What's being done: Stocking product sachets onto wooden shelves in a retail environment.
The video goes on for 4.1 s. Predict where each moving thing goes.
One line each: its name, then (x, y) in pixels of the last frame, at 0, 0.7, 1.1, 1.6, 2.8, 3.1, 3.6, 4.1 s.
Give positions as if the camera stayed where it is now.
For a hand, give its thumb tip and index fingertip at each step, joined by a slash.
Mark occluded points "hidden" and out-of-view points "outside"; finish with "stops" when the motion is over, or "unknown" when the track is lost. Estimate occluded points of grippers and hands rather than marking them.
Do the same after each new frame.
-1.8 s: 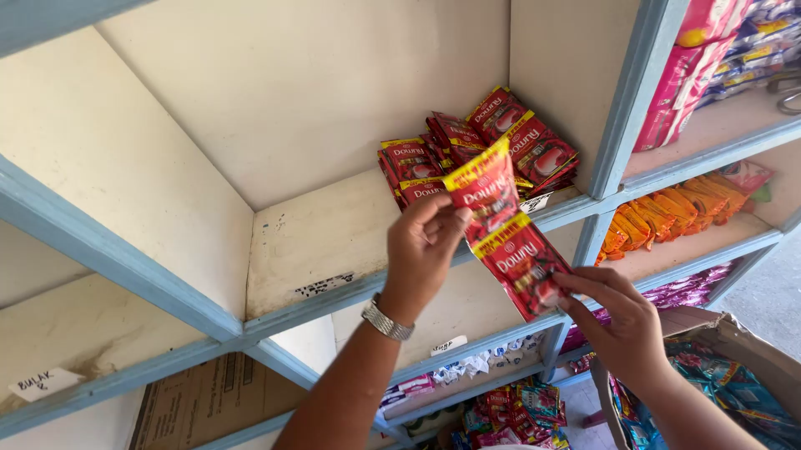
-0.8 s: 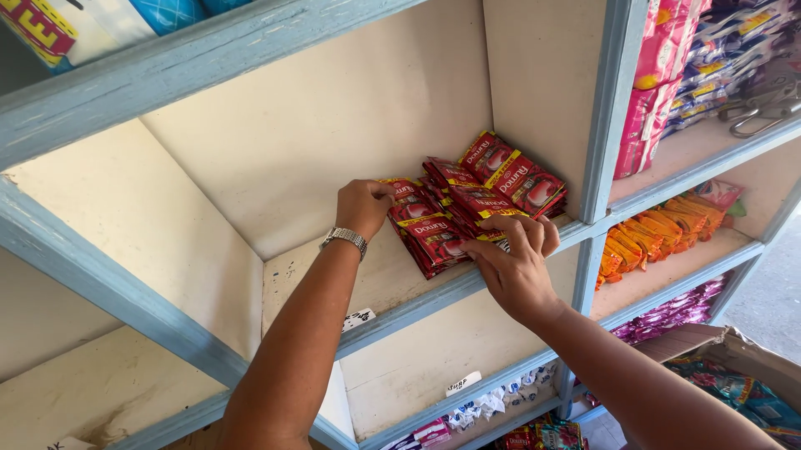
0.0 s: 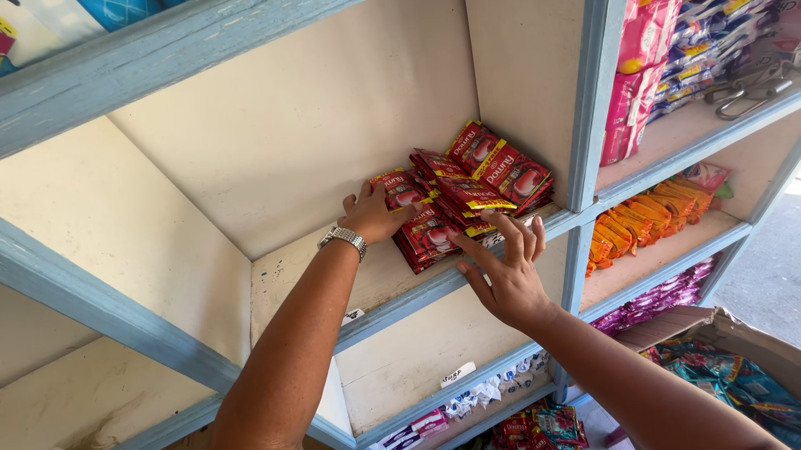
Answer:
red Downy sachet strip: hidden hidden hidden hidden hidden (641, 374) (607, 381) (567, 385)
left hand: (422, 212)/(381, 185) (490, 257)/(487, 217) (485, 298)/(484, 262) (589, 371)/(592, 362) (586, 400)/(588, 391) (598, 400)/(599, 389) (595, 388)/(591, 396) (544, 367)/(576, 379)
right hand: (463, 264)/(454, 240) (555, 302)/(550, 281) (730, 388)/(738, 370) (711, 422)/(707, 403) (616, 353)/(611, 361) (625, 388)/(627, 379) (612, 394)/(604, 384) (611, 433)/(583, 404)

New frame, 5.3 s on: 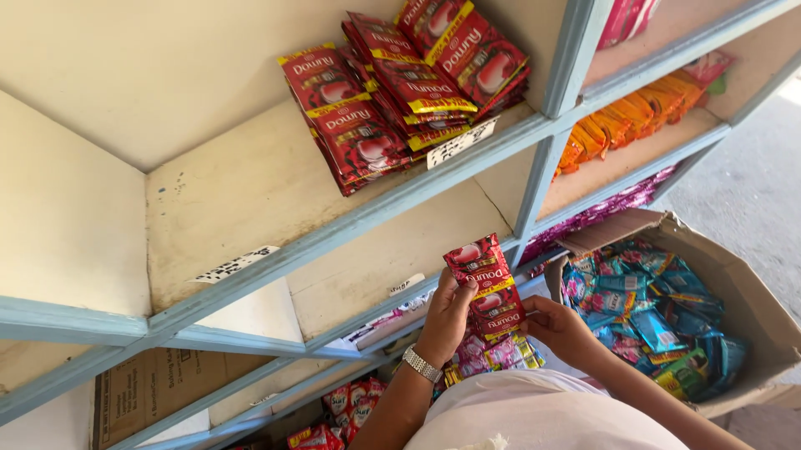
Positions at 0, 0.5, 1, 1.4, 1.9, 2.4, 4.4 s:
red Downy sachet strip: (487, 288) (507, 238) (510, 69) outside outside (442, 15) hidden
left hand: (471, 280)/(477, 257) (483, 235)/(485, 213) (457, 50)/outside outside outside (427, 11)/outside (468, 73)/(462, 66)
right hand: (521, 325)/(514, 315) (558, 274)/(564, 256) (605, 167)/(604, 139) (536, 95)/(521, 68) (525, 81)/(500, 51) (513, 78)/(485, 41) (578, 163)/(577, 141)

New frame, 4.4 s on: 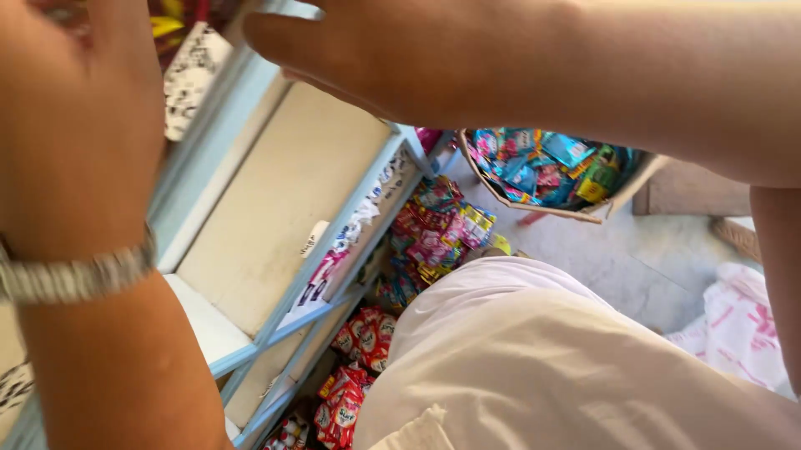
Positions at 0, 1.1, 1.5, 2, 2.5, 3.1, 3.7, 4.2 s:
red Downy sachet strip: hidden hidden hidden hidden hidden (535, 160) (537, 140) (515, 133)
left hand: (116, 33)/(113, 18) (499, 192)/(501, 175) (496, 194)/(495, 179) (490, 190)/(489, 175) (495, 192)/(493, 176) (496, 193)/(495, 176) (503, 196)/(503, 179) (500, 155)/(504, 151)
right hand: (353, 68)/(329, 41) (577, 140)/(573, 129) (529, 172)/(527, 166) (512, 150)/(505, 139) (521, 158)/(520, 158) (542, 152)/(535, 154) (567, 131)/(567, 125) (557, 139)/(551, 129)

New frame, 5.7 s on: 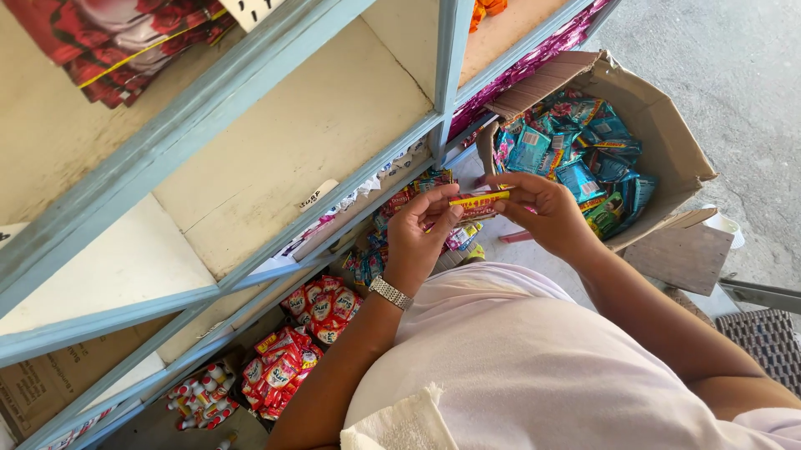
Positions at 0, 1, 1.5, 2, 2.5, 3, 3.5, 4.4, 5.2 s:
red Downy sachet strip: (478, 204) (453, 196) (452, 201) (441, 217) (446, 214) (404, 181) (355, 96) outside outside
left hand: (459, 210)/(454, 188) (418, 221)/(414, 176) (422, 228)/(425, 196) (422, 229)/(419, 212) (435, 239)/(435, 216) (373, 218)/(377, 186) (221, 141)/(239, 89) outside outside
right hand: (499, 205)/(494, 176) (469, 193)/(479, 139) (457, 218)/(447, 186) (454, 218)/(446, 207) (452, 219)/(443, 200) (450, 243)/(439, 216) (455, 191)/(463, 145) (176, 90)/(122, 51) (218, 106)/(162, 63)

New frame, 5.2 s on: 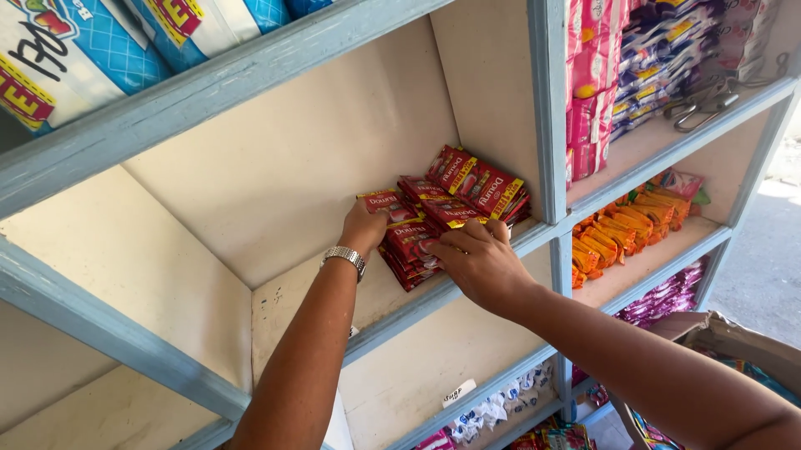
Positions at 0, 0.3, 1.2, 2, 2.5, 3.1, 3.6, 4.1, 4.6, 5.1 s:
red Downy sachet strip: (403, 226) (421, 235) hidden hidden hidden hidden (365, 247) stops
blue floral Downy sachet strip: hidden hidden (695, 373) (638, 442) outside (629, 405) (591, 378) (556, 393) (534, 392) (476, 353)
left hand: (388, 209)/(378, 198) (412, 188)/(398, 159) (648, 375)/(656, 363) (636, 434)/(637, 420) (628, 439)/(628, 425) (614, 403)/(616, 409) (587, 362)/(581, 349) (522, 365)/(509, 356) (496, 363)/(495, 353) (427, 345)/(437, 335)
right hand: (446, 266)/(431, 248) (459, 261)/(447, 247) (691, 355)/(677, 342) outside/(670, 447) outside (655, 404)/(645, 397) (624, 441)/(607, 426) (609, 447)/(606, 449) outside (539, 411)/(547, 378)

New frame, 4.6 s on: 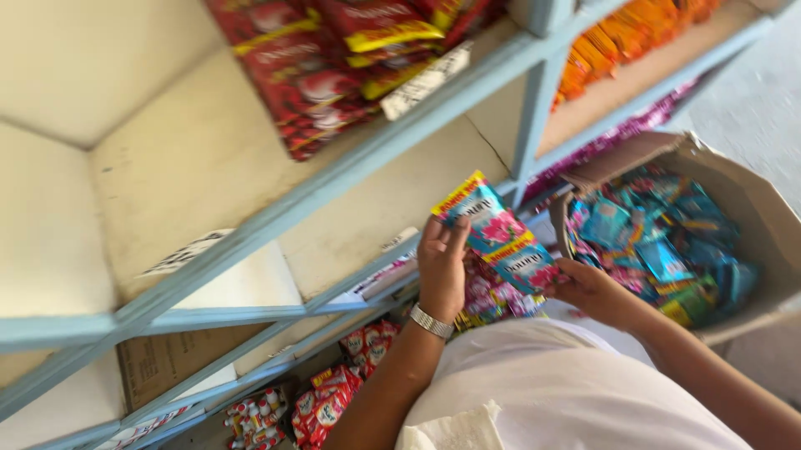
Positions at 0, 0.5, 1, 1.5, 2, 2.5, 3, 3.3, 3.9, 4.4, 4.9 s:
blue floral Downy sachet strip: (501, 240) (435, 221) (115, 154) (132, 129) (183, 132) (173, 128) (179, 122) (179, 119) (229, 161) stops
left hand: (462, 219)/(461, 204) (362, 231)/(377, 213) outside (78, 39)/(71, 28) (181, 78)/(154, 45) (209, 114)/(172, 65) (212, 107)/(176, 63) (213, 105)/(178, 63) unknown
right hand: (550, 294)/(542, 289) (505, 272)/(521, 238) (322, 259)/(292, 229) (238, 257)/(202, 194) (244, 260)/(222, 184) (233, 252)/(209, 184) (237, 246)/(213, 181) (245, 242)/(213, 179) (612, 219)/(614, 182) (722, 293)/(722, 275) (671, 293)/(677, 274)

